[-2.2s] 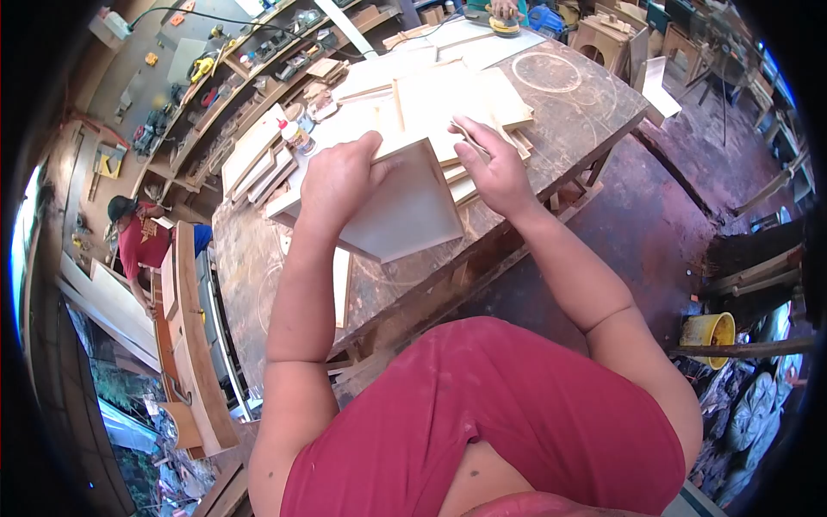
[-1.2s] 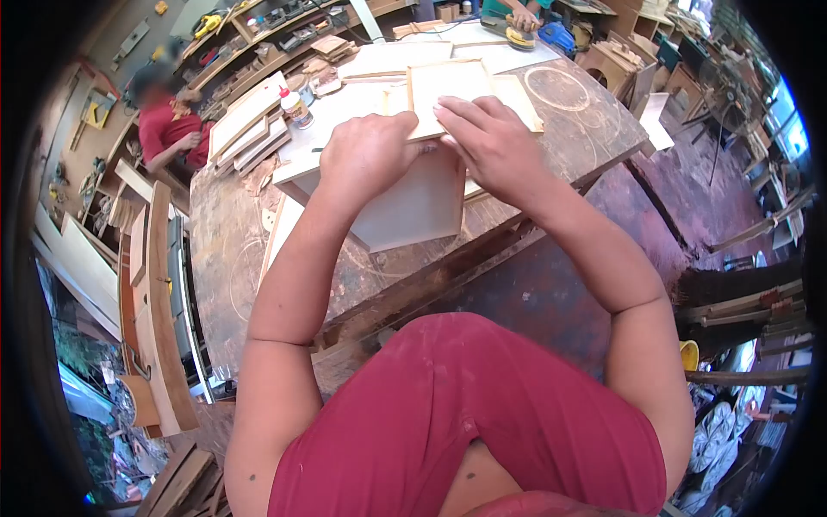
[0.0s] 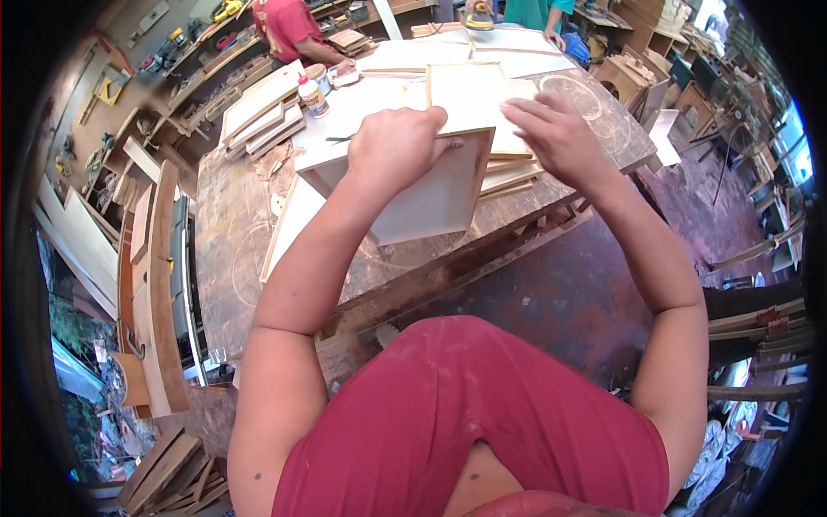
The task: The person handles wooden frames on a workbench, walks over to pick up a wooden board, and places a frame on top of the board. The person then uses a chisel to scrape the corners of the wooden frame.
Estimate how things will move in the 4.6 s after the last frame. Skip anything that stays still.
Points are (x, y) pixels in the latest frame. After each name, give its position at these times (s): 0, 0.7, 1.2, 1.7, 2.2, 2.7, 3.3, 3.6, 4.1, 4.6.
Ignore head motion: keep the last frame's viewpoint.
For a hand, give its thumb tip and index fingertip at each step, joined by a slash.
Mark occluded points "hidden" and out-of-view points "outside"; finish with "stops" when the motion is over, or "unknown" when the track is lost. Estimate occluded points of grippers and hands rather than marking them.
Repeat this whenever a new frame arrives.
small piece of sandpaper: (514, 119) hidden hidden hidden (495, 125) (488, 124) (479, 122) (496, 121) (522, 121) (488, 116)
right hand: (520, 127)/(506, 103) (496, 136)/(478, 116) (503, 136)/(495, 112) (491, 146)/(493, 116) (493, 131)/(491, 104) (520, 139)/(520, 108) (491, 136)/(478, 108) (482, 137)/(467, 111) (516, 128)/(503, 104) (489, 120)/(482, 95)

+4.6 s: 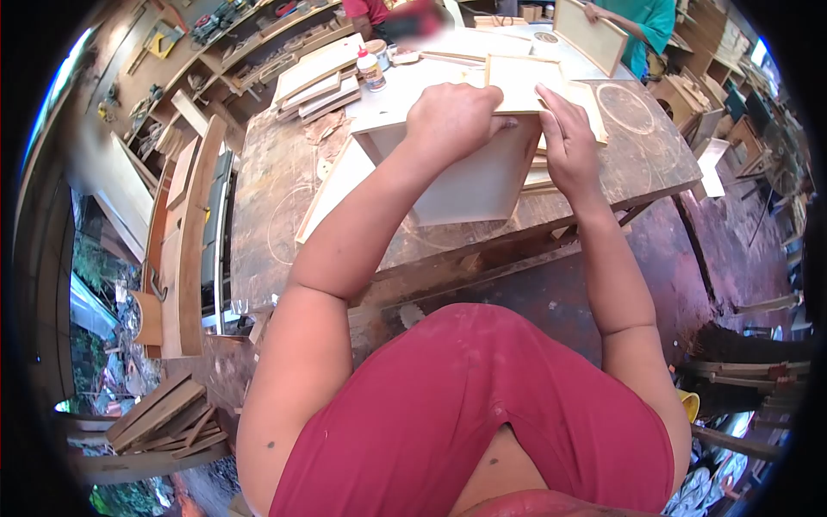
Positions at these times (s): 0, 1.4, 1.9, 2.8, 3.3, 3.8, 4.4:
wooden frame with white panel: (459, 174) (438, 163) (445, 163) (480, 164) (459, 151) (484, 186) (506, 196)
small piece of sandpaper: (544, 107) (546, 107) (547, 109) (537, 161) (573, 203) (594, 181) (586, 187)
left hand: (508, 121)/(483, 108) (349, 113)/(371, 114) (356, 137)/(373, 125) (496, 128)/(493, 80) (412, 43)/(403, 39) (375, 162)/(371, 156) (478, 185)/(475, 164)
right hand: (545, 110)/(540, 86) (525, 101)/(528, 93) (529, 103)/(529, 93) (517, 156)/(527, 137) (559, 194)/(569, 183) (578, 174)/(587, 160) (575, 180)/(581, 167)

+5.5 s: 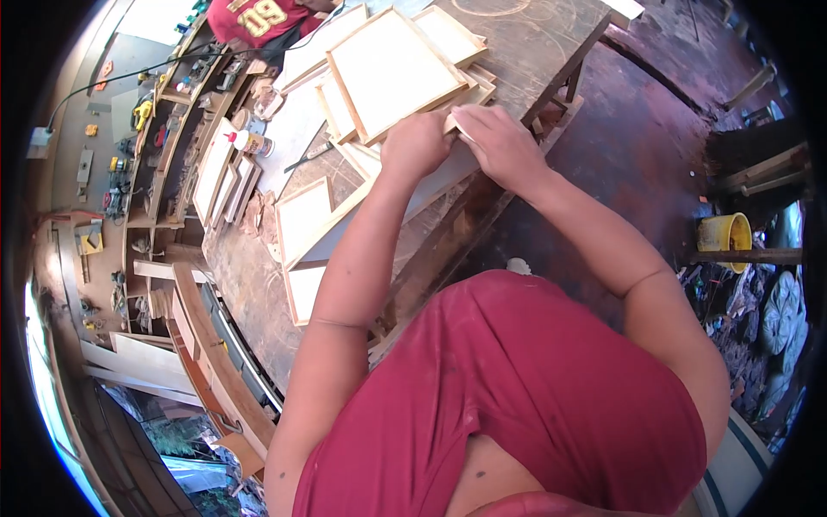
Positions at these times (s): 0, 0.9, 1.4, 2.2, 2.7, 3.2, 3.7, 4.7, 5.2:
wooden frame with white panel: (411, 196) (414, 193) (414, 192) (362, 171) (327, 201) (362, 200) (327, 207) (324, 222) (330, 217)
small piece of sandpaper: (457, 127) (459, 123) (459, 120) (487, 117) (445, 111) (389, 106) (316, 107) (230, 234) (232, 231)
left hand: (448, 131)/(441, 125) (451, 135)/(430, 133) (455, 135)/(433, 132) (256, 191)/(267, 166) (252, 216)/(235, 203) (320, 182)/(288, 152) (268, 215)/(260, 201) (267, 205)/(259, 188) (268, 206)/(259, 193)
right hand: (467, 130)/(458, 105) (481, 121)/(460, 99) (464, 126)/(454, 105) (462, 115)/(458, 81) (376, 153)/(377, 126) (379, 154)/(378, 128) (314, 99)/(292, 66) (245, 225)/(218, 226) (246, 214)/(223, 218)

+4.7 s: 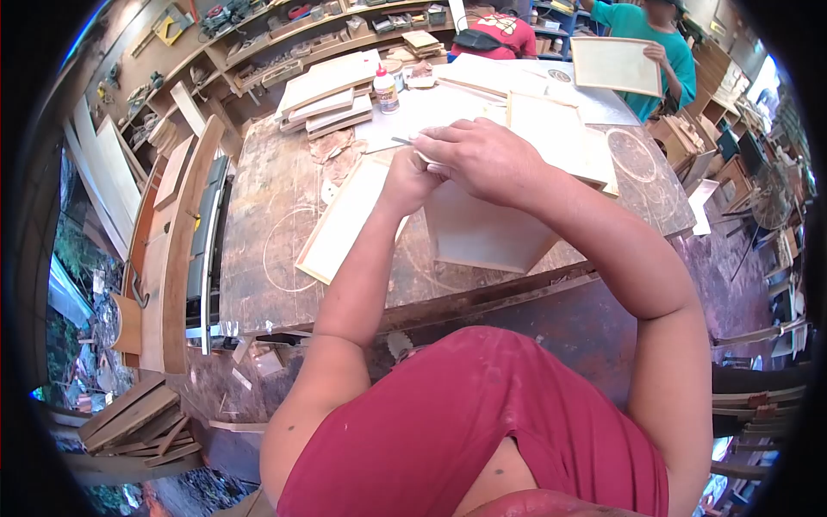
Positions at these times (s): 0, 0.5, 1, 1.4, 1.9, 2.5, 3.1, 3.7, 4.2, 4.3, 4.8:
wooden frame with white panel: (488, 222) (494, 223) (523, 211) (573, 235) (554, 231) (557, 233) (573, 233) (572, 237) (580, 242) (575, 239) (557, 237)
small piece of sandpaper: (426, 155) (425, 154) (641, 201) (618, 204) (613, 197) (613, 200) hidden hidden (557, 303) (558, 299) hidden
left hand: (458, 166)/(458, 147) (452, 166)/(452, 149) (466, 168)/(455, 138) (563, 198)/(568, 151) (587, 195)/(569, 173) (588, 193)/(569, 170) (610, 195)/(579, 168) (614, 179)/(574, 180) (611, 185)/(584, 189) (606, 178)/(580, 185) (605, 169)/(583, 170)
right hand: (450, 164)/(423, 137) (455, 157)/(427, 136) (642, 210)/(638, 185) (612, 210)/(614, 181) (610, 209)/(618, 182) (612, 208)/(619, 182) (578, 271)/(581, 252) (566, 299)/(566, 282) (560, 308)/(558, 292) (562, 306)/(560, 289) (598, 217)/(617, 189)

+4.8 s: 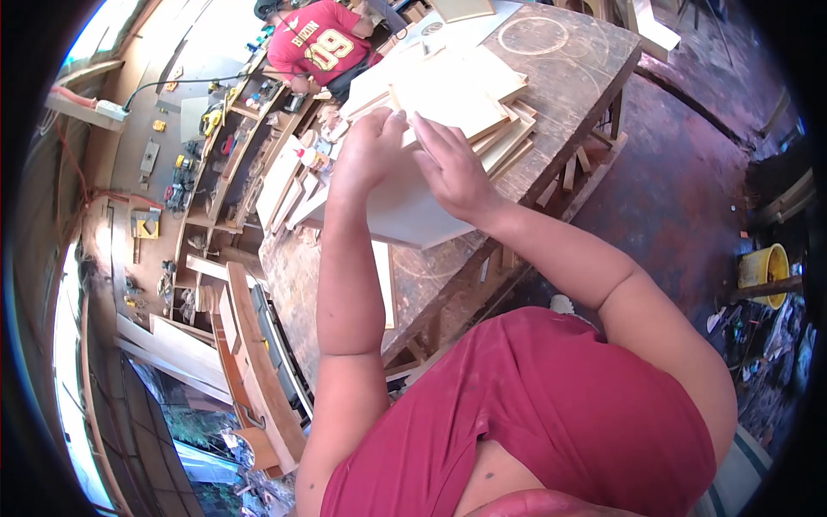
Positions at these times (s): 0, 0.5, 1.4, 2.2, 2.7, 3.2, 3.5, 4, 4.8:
wooden frame with white panel: (401, 200) (397, 199) (301, 233) (242, 244) (247, 206) (241, 209) stops
wooden frame with white panel: (384, 284) (384, 284) (384, 284) (384, 284) (384, 284) (384, 284) (384, 284) (372, 269) (392, 263)
left hand: (399, 110)/(399, 124) (398, 101)/(397, 117) (267, 215)/(271, 217) (268, 253)/(276, 250) (267, 205)/(279, 207) (311, 218)/(321, 213) (371, 210)/(370, 206) (375, 244)/(378, 240) (343, 296)/(343, 299)
right hand: (420, 153)/(418, 115) (432, 163)/(429, 127) (544, 242)/(541, 225) (447, 247)/(444, 232) (454, 252)/(448, 234) (453, 249)/(446, 234) (312, 239)/(301, 231) (333, 237)/(322, 231) (425, 246)/(409, 233)

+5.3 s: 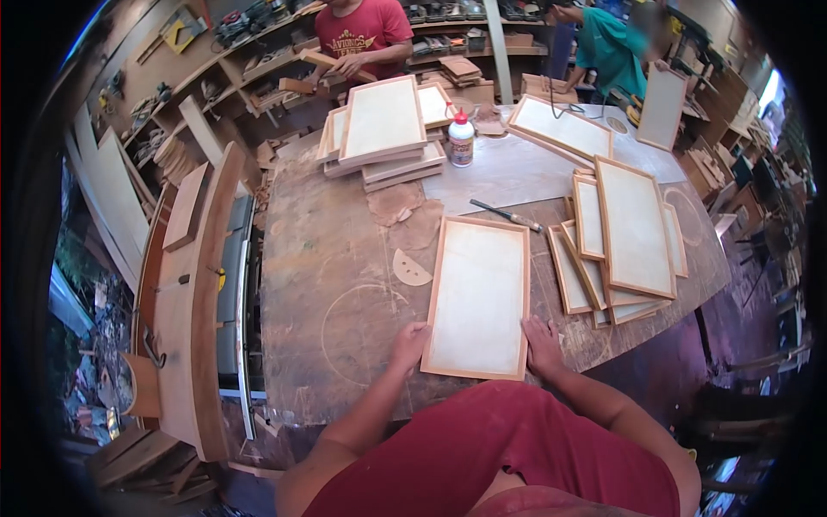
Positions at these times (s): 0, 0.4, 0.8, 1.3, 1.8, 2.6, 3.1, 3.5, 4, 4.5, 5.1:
wooden frame with white panel: (478, 297) (474, 267) (387, 191) (376, 93) (383, 100) (375, 106) (369, 183) (393, 193) (412, 186) (461, 215) (440, 296)
left hand: (429, 327)/(426, 325) (430, 311)/(425, 298) (364, 230)/(365, 224) (397, 96)/(393, 102) (413, 96)/(418, 98) (392, 129)/(390, 126) (373, 268)/(372, 248) (390, 279)/(388, 258) (401, 271)/(401, 254) (408, 276)/(414, 248) (382, 322)/(394, 301)

